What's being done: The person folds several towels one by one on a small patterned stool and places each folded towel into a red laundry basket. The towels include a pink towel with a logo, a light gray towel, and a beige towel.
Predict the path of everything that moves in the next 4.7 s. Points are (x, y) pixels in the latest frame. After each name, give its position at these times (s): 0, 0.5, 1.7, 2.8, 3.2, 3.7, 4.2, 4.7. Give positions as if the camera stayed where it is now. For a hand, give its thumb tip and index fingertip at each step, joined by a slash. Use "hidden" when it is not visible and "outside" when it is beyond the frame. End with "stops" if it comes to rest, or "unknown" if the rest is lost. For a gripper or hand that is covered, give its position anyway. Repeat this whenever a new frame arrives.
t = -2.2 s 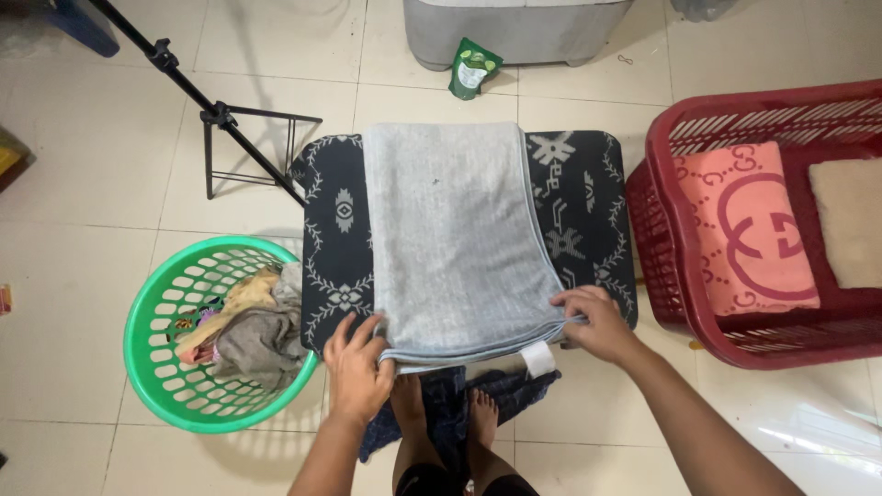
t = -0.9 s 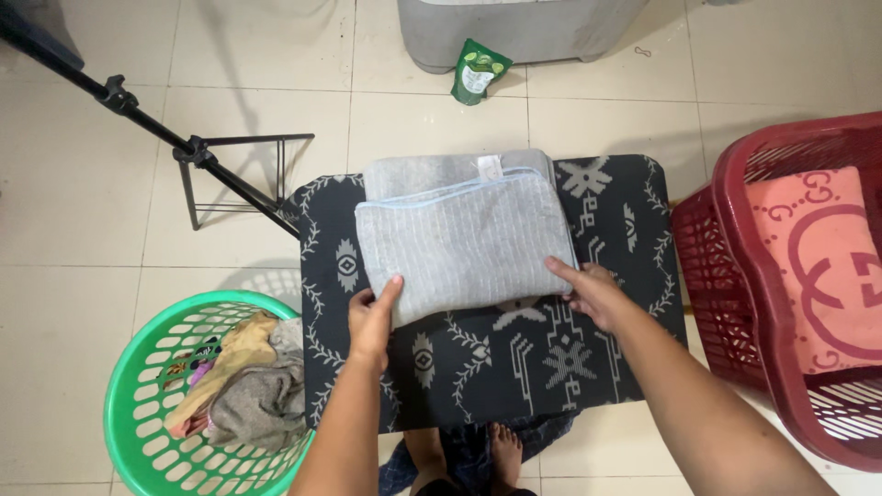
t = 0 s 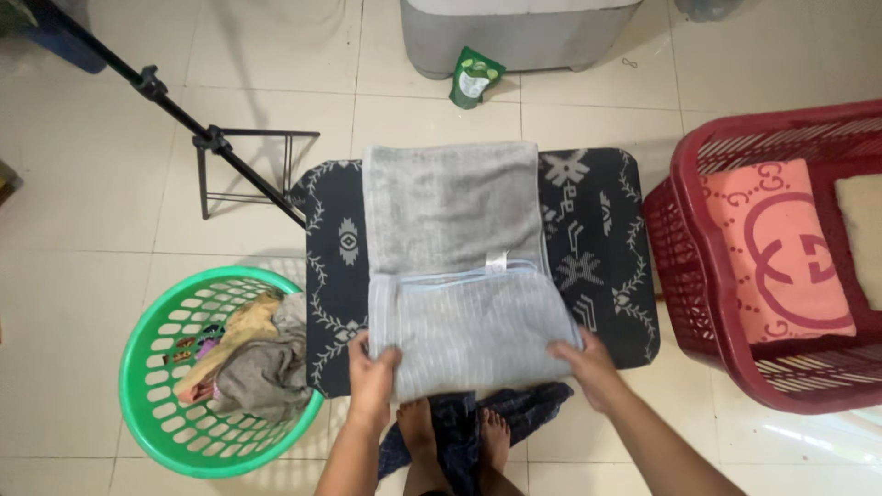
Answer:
light gray striped towel: (462, 276) (454, 278) (441, 227) (453, 258) (458, 261) (452, 264) (455, 264) (461, 300)
left hand: (394, 349)/(375, 329) (385, 315)/(358, 300) (391, 277)/(383, 270) (372, 252)/(361, 263) (377, 304)/(370, 315) (415, 344)/(394, 320) (398, 357)/(401, 327) (396, 322)/(382, 304)
right hand: (549, 344)/(554, 327) (521, 295)/(526, 258) (503, 259)/(527, 243) (522, 235)/(525, 241) (527, 275)/(549, 273) (525, 334)/(537, 301) (541, 337)/(521, 313) (533, 271)/(548, 266)

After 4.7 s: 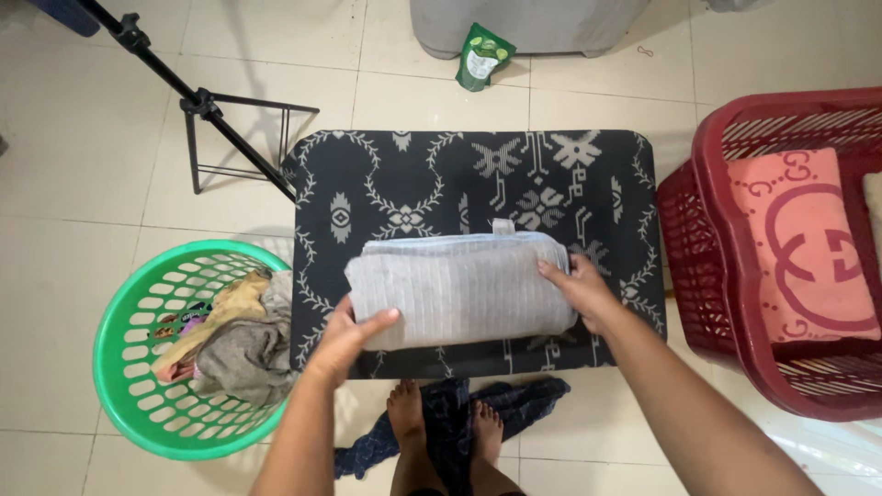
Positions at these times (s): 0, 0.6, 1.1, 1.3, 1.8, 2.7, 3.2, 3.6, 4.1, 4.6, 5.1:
light gray striped towel: (462, 289) (461, 281) (457, 276) (456, 280) (457, 288) (510, 335) (696, 259) (866, 256) (793, 241) (789, 238) (868, 240)
left hand: (391, 307)/(378, 289) (385, 271)/(350, 279) (444, 282)/(432, 246) (442, 280)/(418, 241) (408, 314)/(363, 333) (522, 389)/(500, 342) (807, 345)/(728, 271) outside outside/(818, 250) (871, 291)/(819, 241) outside
right hand: (540, 262)/(555, 258) (548, 238)/(571, 238) (476, 279)/(478, 241) (504, 261)/(514, 229) (530, 265)/(569, 267) (616, 303)/(549, 317) outside/(799, 254) outside outside outside outside

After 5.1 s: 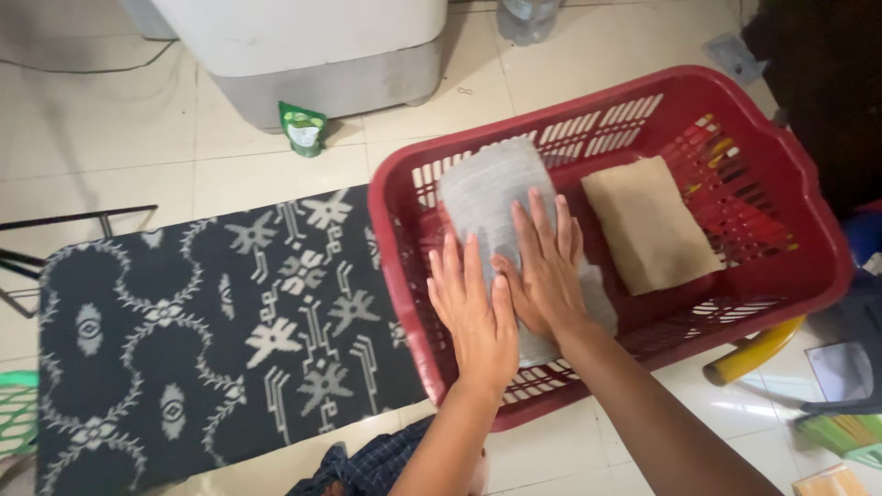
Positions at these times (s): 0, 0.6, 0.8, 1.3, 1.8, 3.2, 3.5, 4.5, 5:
beige-gray fluffy towel: (73, 468) (73, 468) (73, 468) (73, 468) (112, 436) (32, 453) (58, 365) (270, 342) (298, 335)
left hand: (499, 281)/(469, 239) (102, 379)/(64, 335) (12, 421)/outside outside outside outside outside (73, 459)/(86, 431) (103, 358)/(128, 351)
right hand: (496, 258)/(519, 204) (144, 365)/(168, 294) (58, 409)/(77, 340) outside outside outside outside (155, 355)/(134, 336) (161, 346)/(122, 323)

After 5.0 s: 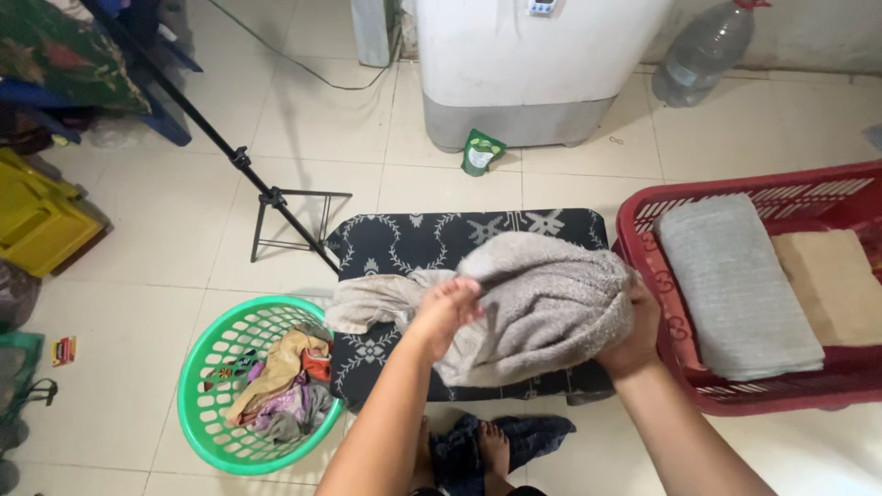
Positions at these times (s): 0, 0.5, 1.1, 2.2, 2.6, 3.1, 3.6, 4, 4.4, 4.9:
beige-gray fluffy towel: (524, 306) (530, 301) (486, 331) (491, 344) (481, 258) (480, 334) (483, 334) (505, 322) (513, 315) (495, 347)
left hand: (471, 288)/(473, 288) (485, 261)/(476, 238) (511, 273)/(503, 253) (532, 289)/(518, 257) (385, 179)/(376, 169) (470, 278)/(468, 250) (452, 286)/(459, 255) (495, 316)/(482, 293) (479, 322)/(481, 316) (503, 300)/(491, 289)
right hand: (620, 278)/(590, 261) (596, 254)/(554, 254) (525, 279)/(515, 254) (524, 248)/(526, 242) (739, 110)/(738, 131) (510, 285)/(490, 246) (515, 302)/(518, 239) (543, 266)/(522, 228) (558, 230)/(550, 193) (526, 288)/(506, 256)

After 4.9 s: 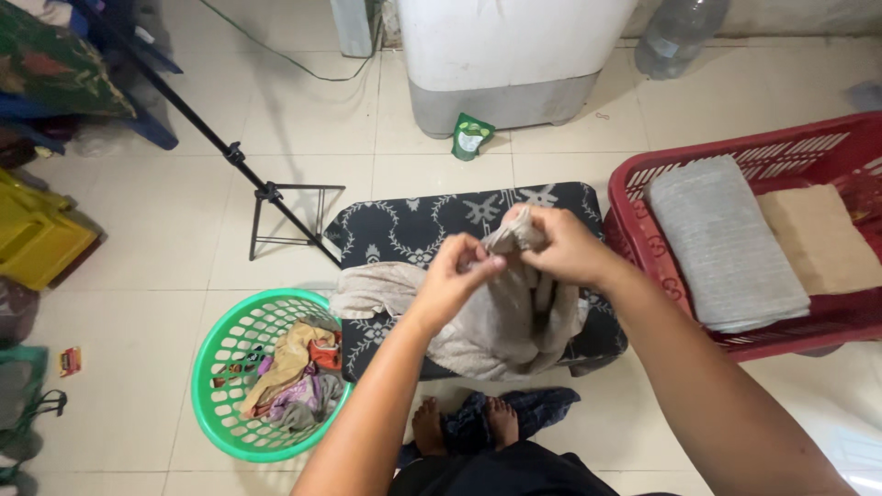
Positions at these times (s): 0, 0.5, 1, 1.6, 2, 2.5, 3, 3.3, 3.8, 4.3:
beige-gray fluffy towel: (499, 310) (508, 297) (500, 322) (499, 315) (503, 303) (491, 282) (486, 302) (489, 301) (494, 308) (469, 298)
left hand: (502, 269)/(490, 260) (471, 304)/(466, 281) (489, 260)/(484, 248) (468, 256)/(471, 248) (464, 279)/(462, 261) (339, 198)/(338, 185) (444, 225)/(437, 205) (472, 247)/(449, 203) (470, 262)/(470, 245) (419, 244)/(414, 242)
right hand: (524, 254)/(502, 225) (545, 212)/(545, 197) (511, 275)/(491, 222) (509, 267)/(497, 221) (541, 230)/(527, 217) (551, 226)/(520, 203) (489, 247)/(488, 241) (490, 250)/(481, 247) (487, 255)/(480, 250) (493, 252)/(498, 238)

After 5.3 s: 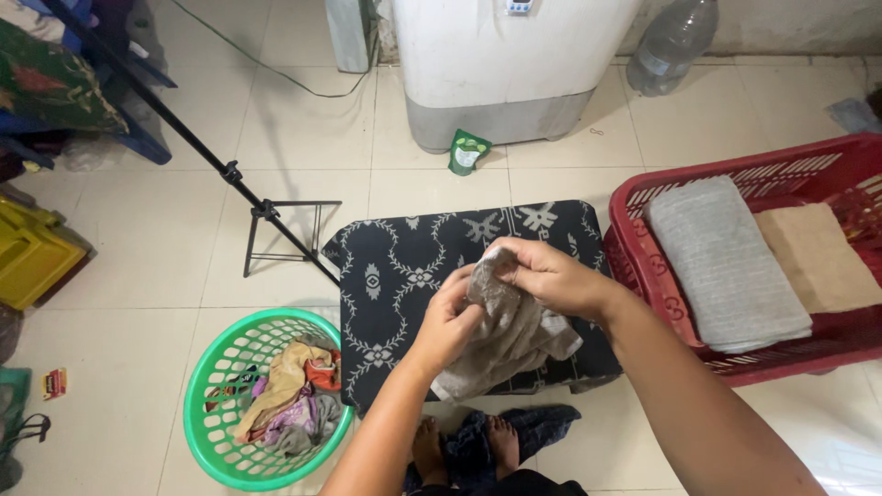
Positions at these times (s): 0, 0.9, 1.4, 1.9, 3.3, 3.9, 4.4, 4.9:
beige-gray fluffy towel: (507, 331) (451, 218) (439, 280) (426, 279) (417, 256) (421, 258) (412, 271) (403, 267)
left hand: (478, 309)/(489, 287) (389, 235)/(381, 210) (514, 316)/(499, 292) (345, 225)/(340, 223) (462, 276)/(451, 251) (468, 253)/(470, 236) (398, 281)/(390, 265) (395, 287)/(391, 271)
right hand: (501, 275)/(486, 273) (615, 184)/(608, 166) (529, 259)/(520, 248) (599, 179)/(597, 171) (482, 268)/(475, 254) (449, 321)/(447, 290) (438, 304)/(445, 276) (430, 292)/(439, 258)

